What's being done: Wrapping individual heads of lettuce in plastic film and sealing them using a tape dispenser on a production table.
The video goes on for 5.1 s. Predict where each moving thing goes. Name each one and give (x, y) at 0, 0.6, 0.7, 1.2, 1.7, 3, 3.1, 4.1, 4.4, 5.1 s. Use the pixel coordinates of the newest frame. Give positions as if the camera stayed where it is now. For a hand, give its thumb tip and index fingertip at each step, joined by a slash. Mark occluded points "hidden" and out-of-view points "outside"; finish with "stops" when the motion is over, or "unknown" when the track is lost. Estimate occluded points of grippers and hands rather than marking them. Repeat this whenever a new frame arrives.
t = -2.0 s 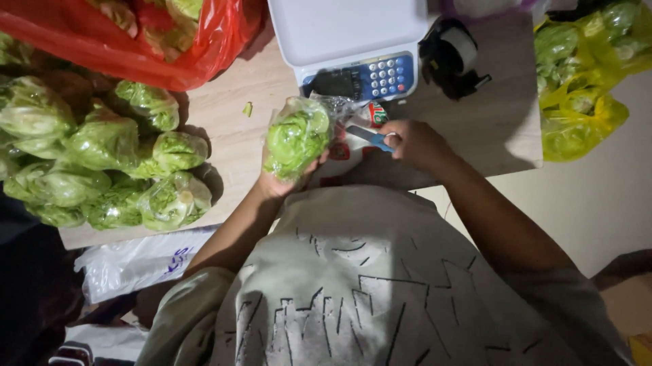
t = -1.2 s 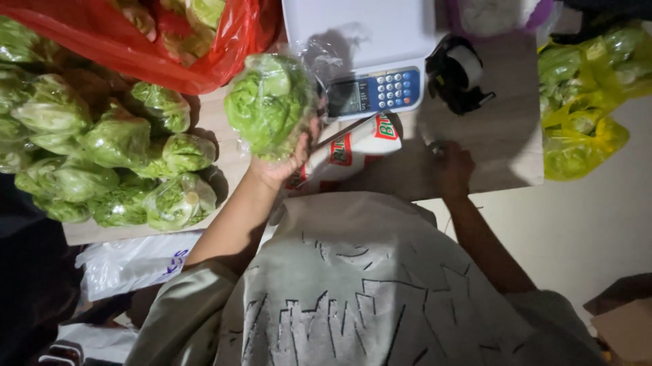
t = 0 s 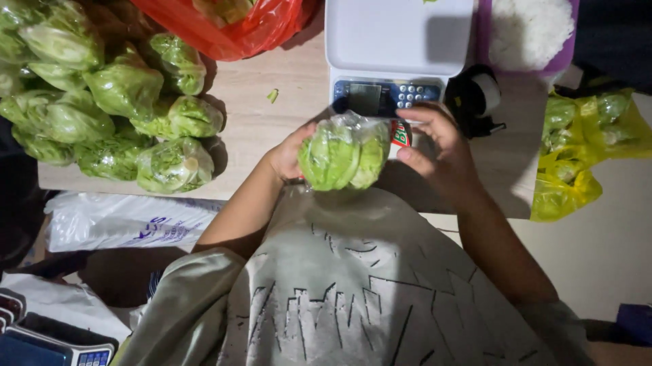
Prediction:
lettuce head in clear film: (343, 155) (356, 192) (357, 195) (364, 193) (362, 188) (344, 121) (342, 123) (352, 182) (358, 182) (363, 151)
left hand: (316, 123)/(348, 134) (331, 191)/(359, 149) (335, 201)/(367, 154) (353, 196)/(367, 153) (373, 147)/(362, 149) (303, 138)/(311, 75) (303, 140)/(309, 78) (361, 195)/(369, 121) (362, 206)/(373, 134) (366, 159)/(364, 155)
right hand: (397, 157)/(401, 111) (397, 124)/(386, 132) (379, 122)/(375, 127) (362, 142)/(360, 150) (360, 152)/(359, 141) (391, 110)/(387, 101) (385, 106)/(385, 97) (374, 171)/(371, 165) (372, 135)/(374, 143) (391, 136)/(389, 145)

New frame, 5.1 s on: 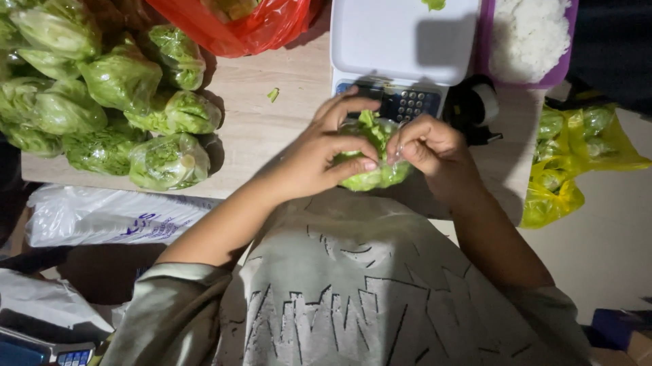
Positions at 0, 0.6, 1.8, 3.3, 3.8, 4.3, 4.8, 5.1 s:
lettuce head in clear film: (373, 158) (387, 173) (369, 195) (357, 183) (360, 184) (360, 190) stops
left hand: (375, 166)/(374, 162) (380, 190)/(380, 190) (342, 167)/(340, 168) (365, 112)/(371, 130) (364, 116)/(368, 131) (360, 120)/(368, 135) (379, 187)/(391, 171) (377, 200)/(391, 178)
right hand: (402, 145)/(398, 152) (396, 136)/(388, 113) (353, 183)/(339, 173) (397, 143)/(398, 133) (398, 155)/(396, 157) (371, 163)/(373, 163) (403, 144)/(402, 153) (418, 126)/(413, 140)

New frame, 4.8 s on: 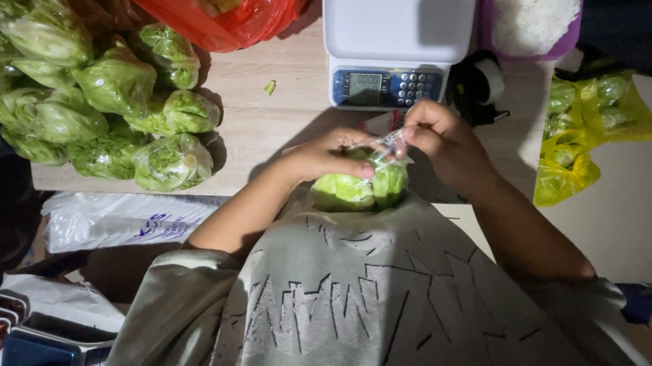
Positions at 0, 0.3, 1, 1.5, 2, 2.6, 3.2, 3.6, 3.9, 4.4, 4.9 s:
lettuce head in clear film: (360, 181) (361, 183) (365, 186) (367, 183) (377, 191) (364, 185) (364, 189) (363, 184) (360, 181) (375, 159) (368, 173)
left hand: (380, 175)/(392, 157) (379, 188)/(393, 165) (387, 165)/(394, 162) (380, 144)/(376, 152) (367, 141)/(372, 158) (349, 126)/(353, 137) (375, 163)/(365, 158) (347, 133)/(351, 144) (360, 125)/(358, 131) (359, 139)/(355, 138) (358, 149)/(353, 150)
right hand: (403, 128)/(403, 138) (418, 109)/(414, 124) (398, 116)/(397, 121) (418, 128)/(414, 128) (414, 139)/(413, 143) (403, 146)/(403, 151) (400, 147)/(399, 154) (394, 149)/(394, 157) (393, 154)/(394, 158) (393, 137)/(389, 139) (388, 153)/(389, 151)

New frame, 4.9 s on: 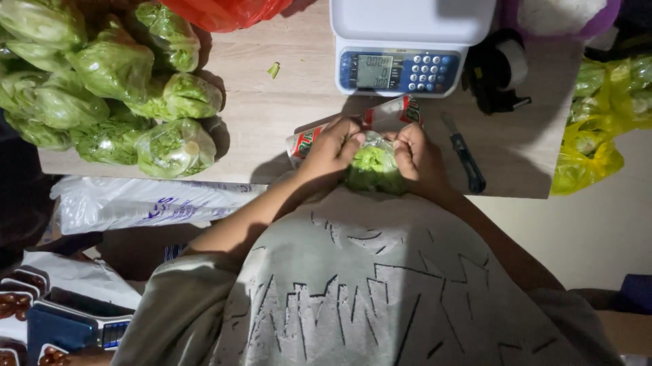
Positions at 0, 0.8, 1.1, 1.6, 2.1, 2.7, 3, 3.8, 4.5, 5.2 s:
lettuce head in clear film: (374, 165) (376, 160) (369, 152) (342, 150) (349, 138) (376, 180) (373, 178) (364, 161) (366, 165) (386, 172)
left hand: (364, 139)/(358, 140) (369, 160)/(366, 126) (363, 142)/(363, 126) (325, 141)/(328, 139) (331, 126)/(344, 137) (383, 166)/(389, 152) (385, 161)/(377, 129) (378, 131)/(366, 125) (391, 126)/(397, 113) (396, 175)/(399, 147)
right hand: (395, 144)/(397, 142) (457, 120)/(456, 114) (516, 89)/(515, 91) (533, 104)/(521, 100) (527, 130)/(526, 127) (397, 167)/(373, 137) (378, 166)/(379, 107) (375, 150)/(379, 151) (375, 145)/(382, 153) (396, 116)/(396, 128)

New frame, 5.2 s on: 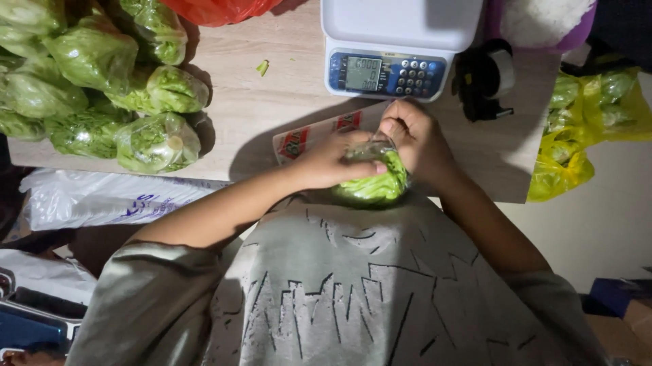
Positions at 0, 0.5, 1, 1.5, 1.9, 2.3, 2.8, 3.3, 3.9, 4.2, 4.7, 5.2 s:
lettuce head in clear film: (373, 175) (361, 182) (362, 165) (348, 159) (351, 126) (367, 123) (360, 174) (364, 171) (284, 148) (249, 99) (233, 89) (233, 89)
red plastic bag: (222, 10) (222, 10) (222, 10) (222, 10) (222, 10) (222, 10) (222, 10) (222, 10) (222, 10) (222, 10) (222, 10) outside
small unwrapped lettuce head: hidden hidden hidden hidden hidden hidden hidden hidden hidden hidden outside (228, 6)
left hand: (382, 178)/(386, 151) (383, 150)/(375, 156) (347, 151)/(352, 152) (334, 143)/(344, 151) (328, 116)/(330, 104) (365, 116)/(372, 76) (372, 163)/(356, 131) (377, 172)/(355, 139) (278, 142)/(285, 120) (254, 128)/(231, 67) outside outside
right hand: (383, 120)/(383, 132) (377, 135)/(377, 142) (506, 103)/(509, 97) (507, 106)/(513, 108) (506, 119)/(501, 117) (504, 113)/(501, 113) (376, 165)/(353, 130) (370, 171)/(378, 95) (307, 129)/(279, 81) (299, 72)/(299, 50) outside outside

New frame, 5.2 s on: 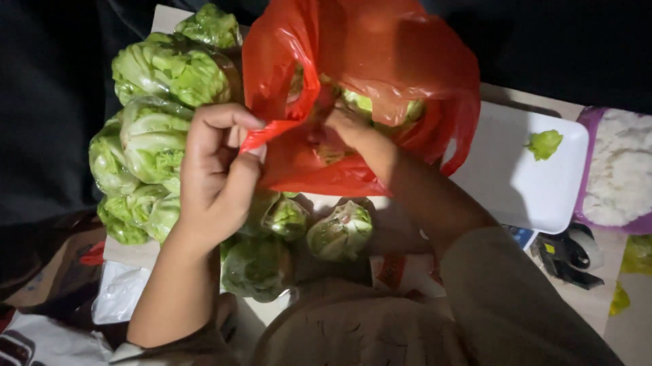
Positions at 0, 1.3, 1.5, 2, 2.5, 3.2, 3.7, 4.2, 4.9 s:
red plastic bag: (357, 97) (363, 118) (363, 125) (359, 128) (297, 108) (385, 146) (343, 89) (354, 108) (360, 129)
small unwrapped lettuce head: (331, 142) (513, 169) (509, 157) stops
small dark green vegetable scrap: hidden (330, 144) (330, 144) (560, 216) outside hidden hidden hidden hidden
left hand: (253, 143)/(254, 127) (278, 180)/(277, 131) (274, 186)/(241, 112) (286, 222)/(229, 166) (186, 132)/(177, 123) (313, 223)/(250, 145) (224, 145)/(123, 26) (245, 181)/(107, 35) (266, 237)/(208, 139)
right hand: (313, 128)/(322, 114) (536, 166)/(588, 142) (481, 157)/(466, 149) (313, 119)/(311, 122) (618, 235)/(634, 236) unknown

